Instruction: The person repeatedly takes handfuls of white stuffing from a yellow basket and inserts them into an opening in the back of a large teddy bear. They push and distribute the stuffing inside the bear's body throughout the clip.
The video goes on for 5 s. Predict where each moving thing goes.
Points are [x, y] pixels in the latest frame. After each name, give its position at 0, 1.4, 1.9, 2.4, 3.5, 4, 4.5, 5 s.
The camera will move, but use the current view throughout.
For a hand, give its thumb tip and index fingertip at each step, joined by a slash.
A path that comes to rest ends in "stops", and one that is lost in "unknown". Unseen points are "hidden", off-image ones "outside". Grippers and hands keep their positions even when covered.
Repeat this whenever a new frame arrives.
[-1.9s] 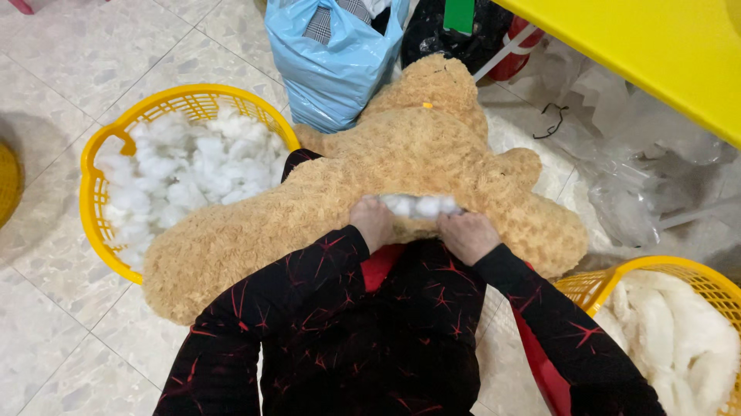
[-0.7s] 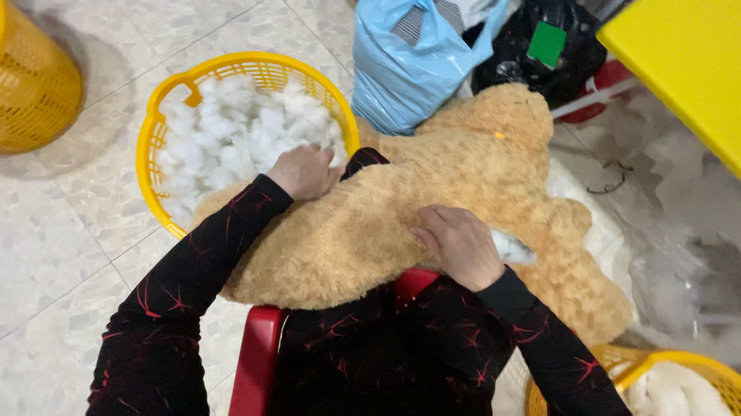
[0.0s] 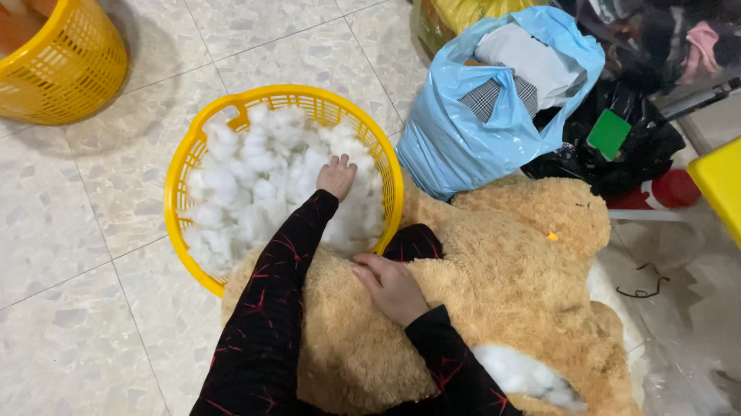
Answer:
large tan teddy bear: [475, 295] [524, 326] [519, 321] [503, 309] stops
handful of white stuffing: hidden hidden hidden [378, 188] [380, 198] [389, 193] [399, 193] [377, 201]
left hand: [350, 182]/[351, 168] [475, 397]/[473, 360] [491, 374]/[503, 353] [359, 226]/[366, 209] [357, 177]/[371, 177] [341, 191]/[345, 190] [351, 207]/[354, 206] [365, 172]/[381, 188]
right hand: [358, 269]/[360, 259] [473, 384]/[497, 351] [470, 387]/[483, 342] [381, 197]/[389, 178] [374, 206]/[379, 183] [384, 202]/[392, 187] [394, 198]/[401, 185] [377, 211]/[389, 186]

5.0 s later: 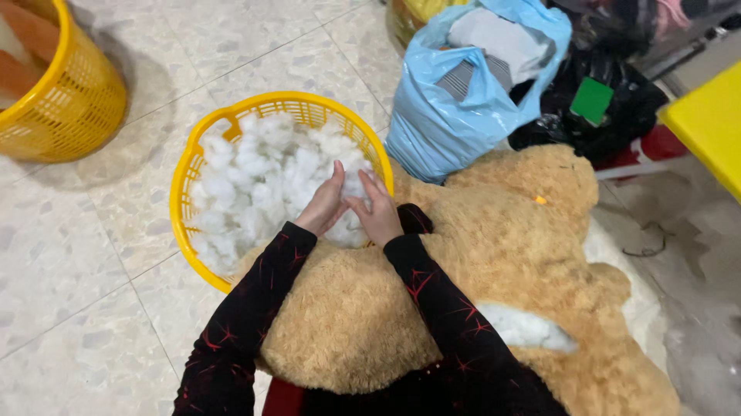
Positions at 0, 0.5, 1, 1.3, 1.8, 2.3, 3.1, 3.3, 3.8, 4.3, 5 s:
large tan teddy bear: [475, 272] [484, 284] [470, 268] [479, 270] [470, 279] [480, 280] [480, 280] [480, 280] [480, 275] [479, 278] [487, 283]
handful of white stuffing: [353, 188] [552, 337] [537, 332] hidden hidden hidden hidden hidden hidden hidden hidden
handful of white stuffing: hidden hidden hidden hidden hidden [349, 199] [363, 168] [432, 193] [521, 331] hidden hidden
left hand: [340, 163]/[358, 178] [518, 364]/[544, 336] [503, 354]/[522, 323] [503, 365]/[517, 335] [431, 202]/[440, 179] [349, 214]/[339, 212] [354, 174]/[349, 168] [418, 188]/[416, 182] [511, 323]/[527, 289] [476, 259]/[493, 219] [321, 205]/[324, 201]
right hand: [353, 196]/[361, 172] [541, 367]/[544, 339] [527, 360]/[550, 343] [542, 393]/[556, 360] [510, 347]/[516, 314] [345, 189]/[350, 179] [364, 172]/[366, 155] [432, 189]/[430, 177] [524, 358]/[522, 340] [542, 375]/[541, 340] [347, 203]/[356, 190]

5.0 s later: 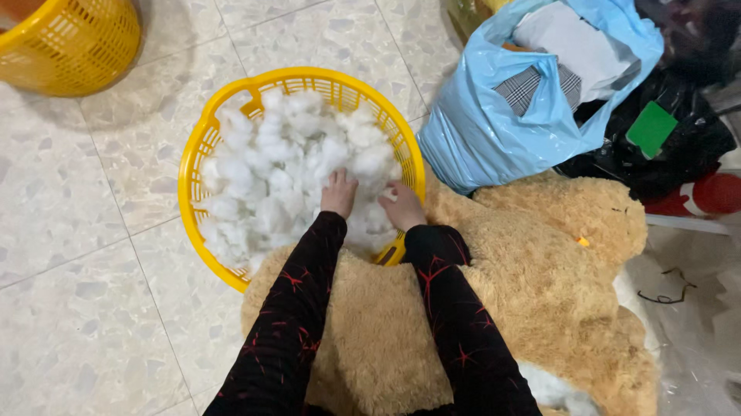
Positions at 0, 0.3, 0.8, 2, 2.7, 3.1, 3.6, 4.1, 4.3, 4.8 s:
large tan teddy bear: [509, 312] [509, 312] [509, 312] [509, 312] [503, 302] [507, 307] [502, 295] [512, 300] stops
handful of white stuffing: hidden [366, 188] [382, 182] [449, 209] [543, 391] [546, 386] hidden hidden hidden hidden
left hand: [350, 193]/[353, 188] [343, 187]/[345, 179] [385, 208]/[371, 160] [392, 215]/[388, 191] [443, 258]/[469, 225] [543, 369]/[585, 361] [575, 382]/[642, 351] [510, 265]/[552, 219] [404, 122]/[390, 95] [361, 185]/[355, 171]
right hand: [381, 200]/[392, 187] [385, 195]/[391, 181] [388, 191]/[388, 174] [465, 211]/[463, 198] outside/[563, 397] [511, 413]/[558, 387] [574, 387]/[639, 357] [602, 393]/[661, 358] [507, 242]/[528, 209] [415, 170]/[416, 165]

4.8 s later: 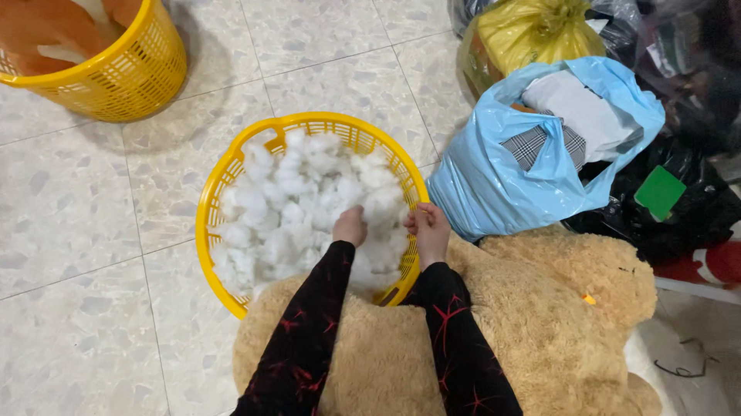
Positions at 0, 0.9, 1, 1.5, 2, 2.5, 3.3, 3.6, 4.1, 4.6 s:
handful of white stuffing: [383, 211] [470, 282] [524, 336] outside outside hidden hidden hidden hidden hidden
handful of white stuffing: hidden hidden hidden hidden hidden hidden [390, 206] [389, 204] [390, 222] [601, 410]
left hand: [364, 223]/[360, 209] [464, 273]/[476, 265] [518, 345]/[526, 315] outside outside/[540, 402] [498, 305]/[498, 255] [376, 206]/[377, 192] [368, 198]/[375, 191] [352, 214]/[358, 205] [392, 215]/[379, 180]
right hand: [417, 212]/[418, 207] [481, 280]/[493, 260] [544, 327]/[542, 314] outside outside outside [400, 223]/[412, 207] [389, 225]/[411, 195] [425, 227]/[429, 236] outside

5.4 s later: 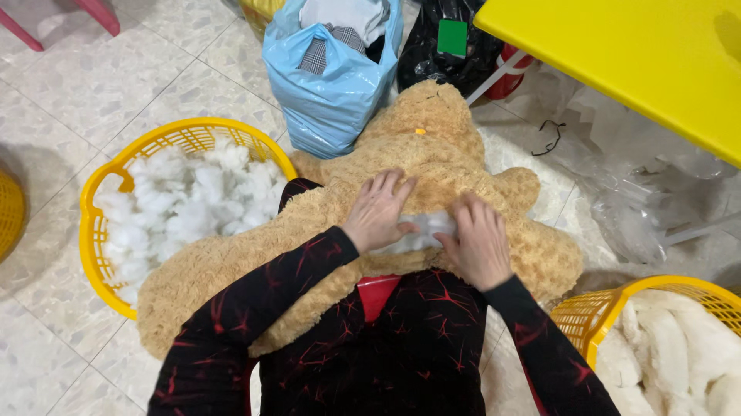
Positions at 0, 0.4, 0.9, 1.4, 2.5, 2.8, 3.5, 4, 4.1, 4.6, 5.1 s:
handful of white stuffing: hidden hidden hidden hidden hidden hidden [241, 199] [207, 168] [209, 168] [256, 149] [269, 139]
left hand: [417, 233]/[413, 183] [420, 211]/[441, 157] [424, 256]/[410, 223] [405, 229]/[394, 229] [368, 164]/[338, 117] [217, 173]/[210, 166] [227, 195]/[220, 188] [178, 157]/[193, 154] [171, 147]/[196, 146] [175, 172]/[161, 173] [234, 180]/[238, 162]
right hand: [441, 242]/[453, 204] [469, 197]/[457, 153] [423, 247]/[424, 227] [446, 226]/[441, 214] [447, 204]/[470, 166] [284, 168]/[284, 133] [246, 208]/[252, 194] [222, 207]/[222, 153] [226, 189]/[231, 156] [256, 159]/[247, 152] [267, 139]/[258, 131]

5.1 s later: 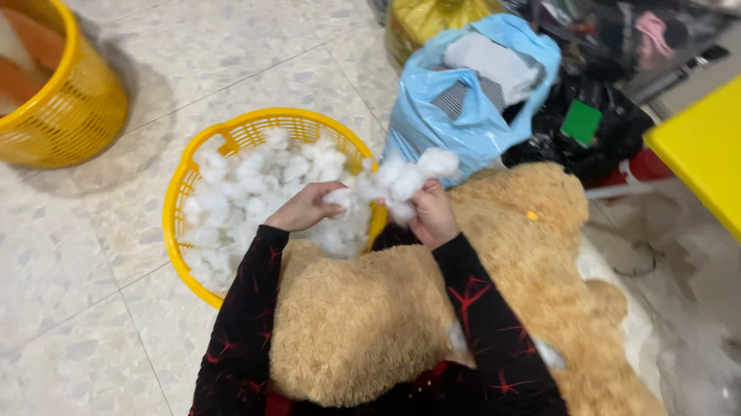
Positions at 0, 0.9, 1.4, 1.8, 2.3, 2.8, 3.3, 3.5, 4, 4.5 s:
large tan teddy bear: [475, 289] [475, 289] [473, 284] [485, 298] [481, 297] [474, 281] [474, 291] [475, 287] [465, 272] [475, 291]
handful of white stuffing: [396, 183] [509, 322] [487, 318] hidden hidden hidden hidden hidden hidden hidden
left hand: [345, 207]/[353, 189] [472, 331]/[479, 327] [443, 343]/[459, 302] [487, 364]/[504, 323] [489, 341]/[522, 312] [463, 336]/[485, 307] [448, 353]/[468, 302] [473, 355]/[490, 313] [465, 289]/[451, 290] [465, 388]/[483, 319]
right hand: [399, 186]/[393, 174] [532, 335]/[539, 320] [481, 344]/[508, 346] [533, 395]/[541, 372] [503, 349]/[511, 325] [478, 356]/[493, 317] [489, 367]/[501, 336] [488, 347]/[498, 318] [503, 293]/[506, 296] [484, 339]/[498, 309]

